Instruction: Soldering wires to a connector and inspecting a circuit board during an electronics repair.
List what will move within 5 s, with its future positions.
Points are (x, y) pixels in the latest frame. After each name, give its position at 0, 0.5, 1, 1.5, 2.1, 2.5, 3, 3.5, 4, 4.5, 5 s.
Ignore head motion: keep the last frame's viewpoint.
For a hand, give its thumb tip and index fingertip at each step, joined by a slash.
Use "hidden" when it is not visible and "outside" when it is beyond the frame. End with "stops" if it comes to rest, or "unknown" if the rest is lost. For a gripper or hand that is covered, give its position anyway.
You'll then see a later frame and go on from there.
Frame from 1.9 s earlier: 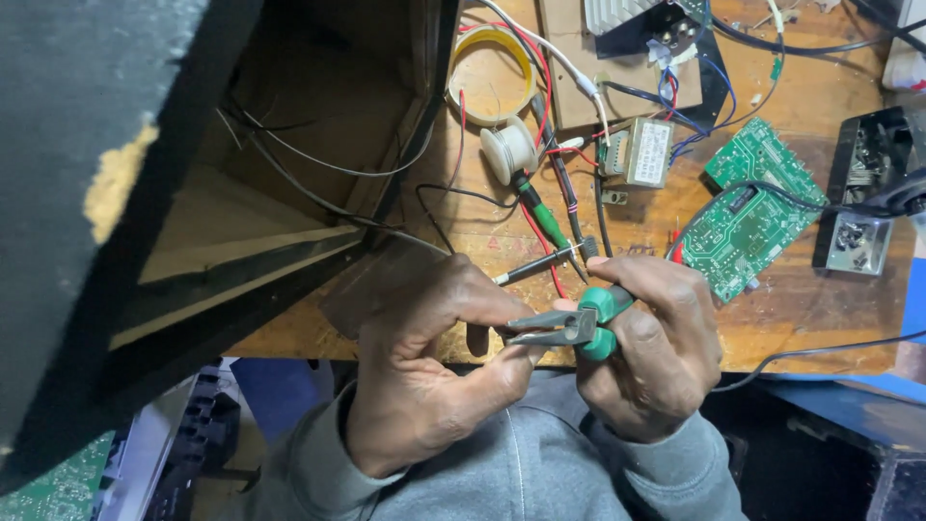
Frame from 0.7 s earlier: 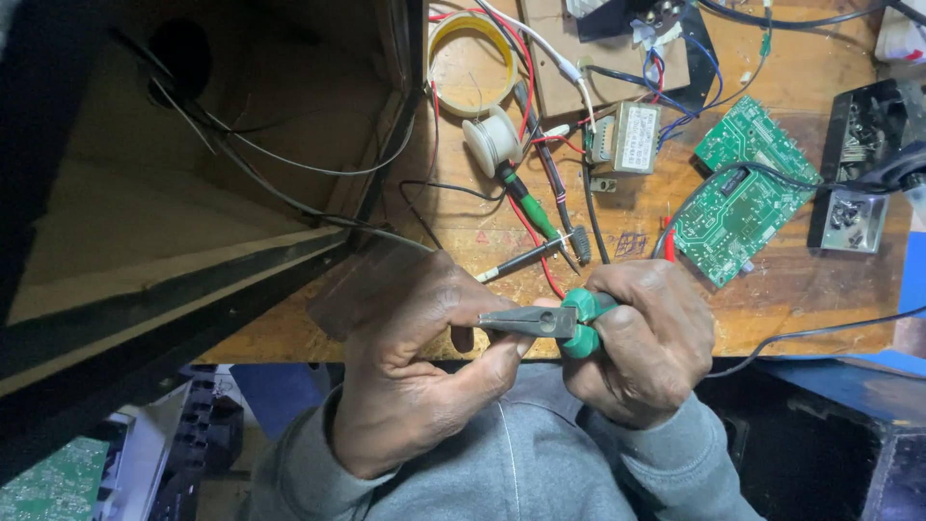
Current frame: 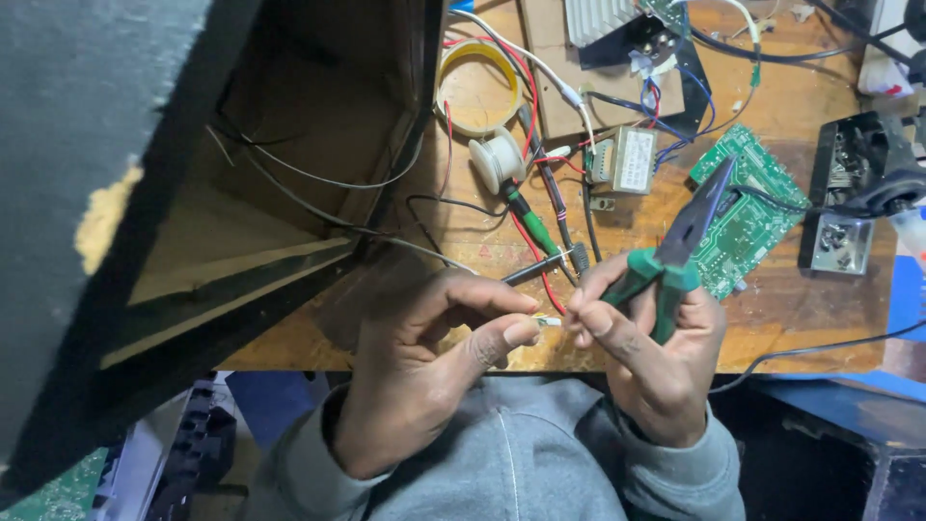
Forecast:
green-handled long-nose pliers: (668, 260) (691, 256) (643, 235) (644, 222) (682, 250) (657, 273) (625, 245) (607, 284) (589, 280) (531, 308) (530, 324)
small white connector on grey cable: (547, 320) (552, 312) (545, 332) (537, 366) (537, 338) (541, 344) (539, 327) (518, 311) (507, 317) hidden hidden
left hand: (530, 328)/(528, 312) (532, 332)/(528, 310) (534, 327)/(529, 310) (525, 328)/(513, 360) (516, 330)/(513, 319) (515, 340)/(512, 329) (526, 342)/(520, 330) (516, 320)/(507, 314) (486, 305)/(482, 308) (487, 328)/(491, 320) (486, 357)/(489, 335)
right hand: (586, 301)/(589, 300) (570, 319)/(640, 345) (561, 321)/(634, 332) (552, 312)/(646, 319) (554, 322)/(570, 312) (547, 320)/(615, 353) (538, 308)/(570, 250) (535, 296)/(541, 297) (553, 281)/(559, 300) (527, 297)/(518, 278) (518, 307)/(541, 301)

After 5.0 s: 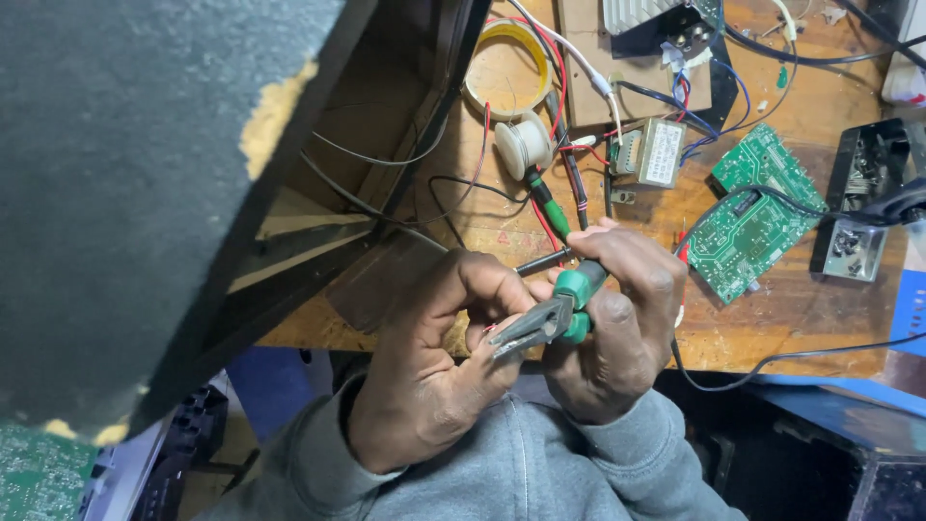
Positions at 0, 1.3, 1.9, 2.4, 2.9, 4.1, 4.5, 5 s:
green-handled long-nose pliers: (564, 308) (594, 227) (581, 218) stops
small white connector on grey cable: hidden (532, 260) (561, 276) (552, 284) (550, 290) (569, 317) (579, 333) (586, 336)
left hand: (526, 337)/(523, 317) (510, 276)/(505, 264) (543, 293)/(545, 286) (521, 280)/(530, 290) (541, 308)/(548, 286) (548, 337)/(558, 304) (558, 351)/(565, 316) (555, 358)/(568, 313)
right hand: (554, 290)/(574, 287) (583, 239)/(611, 252) (574, 288)/(577, 260) (568, 293)/(563, 268) (568, 297)/(572, 282) (593, 325)/(588, 308) (591, 339)/(592, 323) (605, 342)/(600, 323)

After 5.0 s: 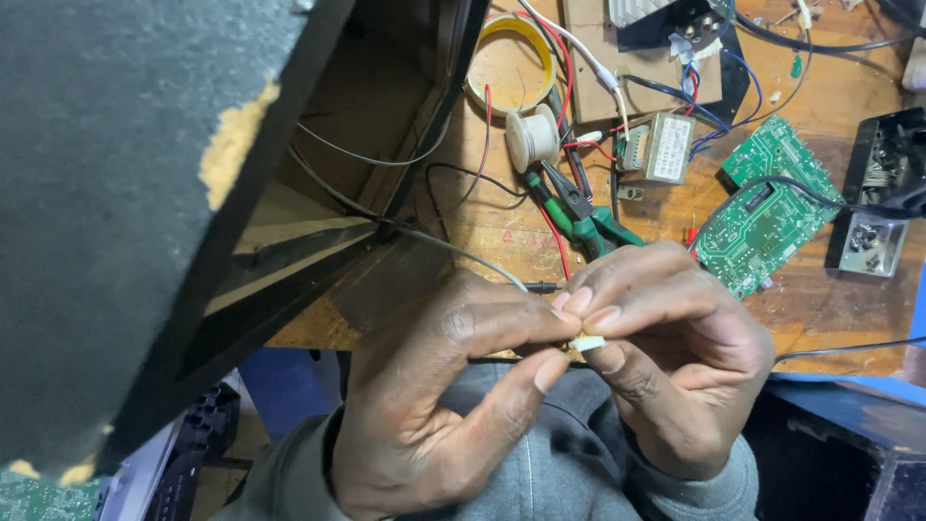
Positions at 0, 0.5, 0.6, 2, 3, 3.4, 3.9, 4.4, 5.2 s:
small white connector on grey cable: (586, 343) (577, 344) (570, 343) (563, 318) (589, 336) (589, 321) (583, 321) (585, 325) (588, 329)
left hand: (553, 366)/(566, 320) (561, 367)/(563, 314) (552, 358)/(564, 317) (545, 338)/(564, 300) (575, 343)/(591, 316) (578, 330)/(594, 300) (568, 327)/(590, 301) (571, 333)/(594, 306) (575, 339)/(582, 308)
right hand: (606, 348)/(600, 329) (600, 353)/(588, 335) (596, 351)/(582, 336) (613, 331)/(596, 309) (616, 328)/(615, 313) (620, 316)/(692, 310) (633, 325)/(692, 316) (633, 332)/(696, 325) (621, 339)/(708, 337)

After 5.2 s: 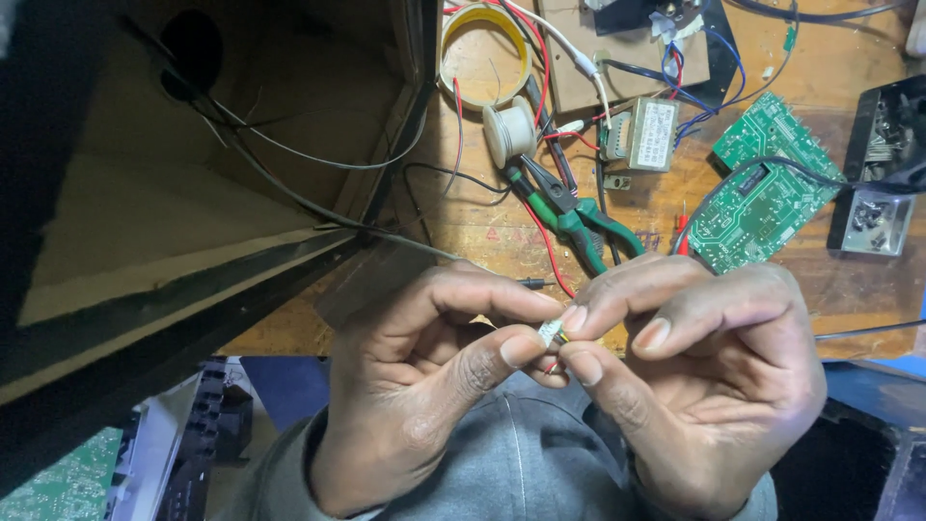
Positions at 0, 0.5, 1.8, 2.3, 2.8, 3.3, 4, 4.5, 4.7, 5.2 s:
small white connector on grey cable: (551, 333) (549, 326) (537, 317) (534, 312) (501, 295) (513, 179) stops
circuit board with aluminium heatsink: (639, 7) (639, 7) (639, 7) (639, 7) (639, 7) (639, 7) outside outside (767, 197) (723, 259)
left hand: (532, 347)/(541, 313) (523, 338)/(548, 308) (495, 318)/(540, 303) (495, 310)/(546, 297) (508, 294)/(521, 283) (512, 289)/(513, 259) (684, 355)/(674, 339) (615, 295)/(584, 177) (684, 301)/(610, 109) (653, 369)/(602, 236)
right hand: (581, 344)/(668, 340) (591, 361)/(674, 360) (568, 347)/(653, 329) (573, 339)/(650, 325) (625, 281)/(673, 286) (796, 239)/(837, 241) outside (774, 135)/outside (729, 265)/(894, 72) (809, 407)/(803, 114)

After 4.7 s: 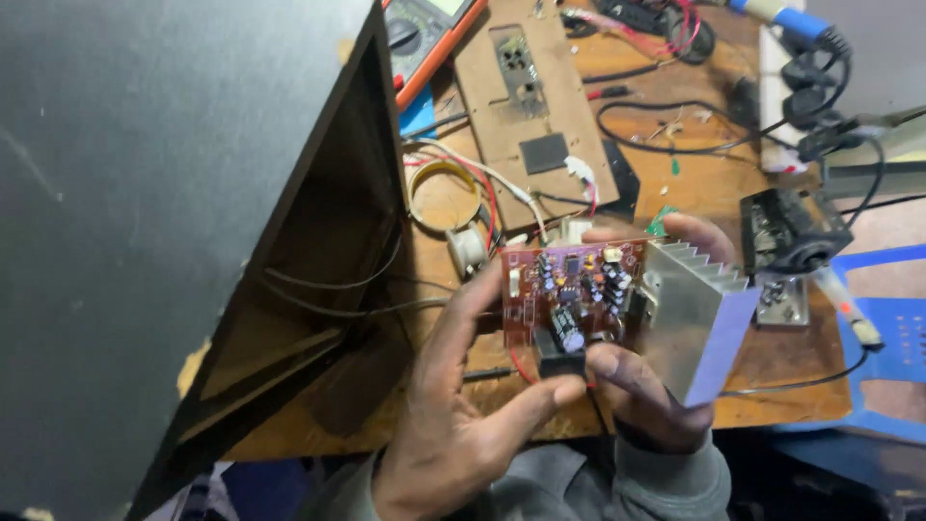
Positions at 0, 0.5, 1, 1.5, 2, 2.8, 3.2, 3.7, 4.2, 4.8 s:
circuit board with aluminium heatsink: (622, 307) (604, 349) (624, 368) (593, 375) (578, 349) (582, 344) (587, 344) (592, 339) stops
left hand: (574, 387)/(507, 256) (562, 442)/(518, 340) (575, 440)/(536, 342) (551, 407)/(526, 336) (558, 411)/(559, 368) (538, 437)/(576, 420) (563, 430)/(570, 433) (560, 385)/(538, 356) (586, 430)/(546, 348) (584, 427)/(539, 351)
right hand: (596, 358)/(677, 226) (635, 457)/(639, 249) (736, 424)/(669, 315) (679, 448)/(628, 326) (612, 409)/(614, 317) (627, 421)/(676, 399) (627, 415)/(677, 402) (635, 404)/(683, 393) (615, 404)/(668, 396) (614, 405)/(667, 396)

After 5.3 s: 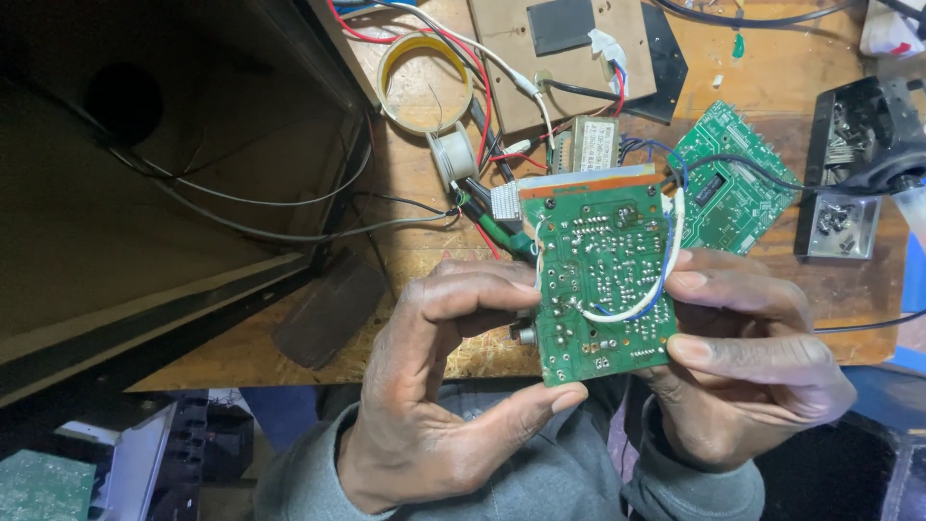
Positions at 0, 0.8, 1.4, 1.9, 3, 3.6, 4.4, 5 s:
circuit board with aluminium heatsink: (596, 274) (591, 275) (596, 271) (569, 263) (508, 230) (522, 234) stops
left hand: (577, 396)/(521, 299) (567, 396)/(520, 301) (577, 389)/(530, 298) (546, 363)/(503, 275) (500, 314)/(451, 238) (511, 310)/(476, 239) (391, 326)/(390, 310) (467, 308)/(464, 244)
right hand: (627, 357)/(696, 357) (627, 366)/(694, 358) (630, 354)/(698, 353) (604, 331)/(650, 340) (527, 279)/(549, 295) (552, 280)/(563, 300) (606, 309)/(617, 316) (548, 284)/(559, 268)

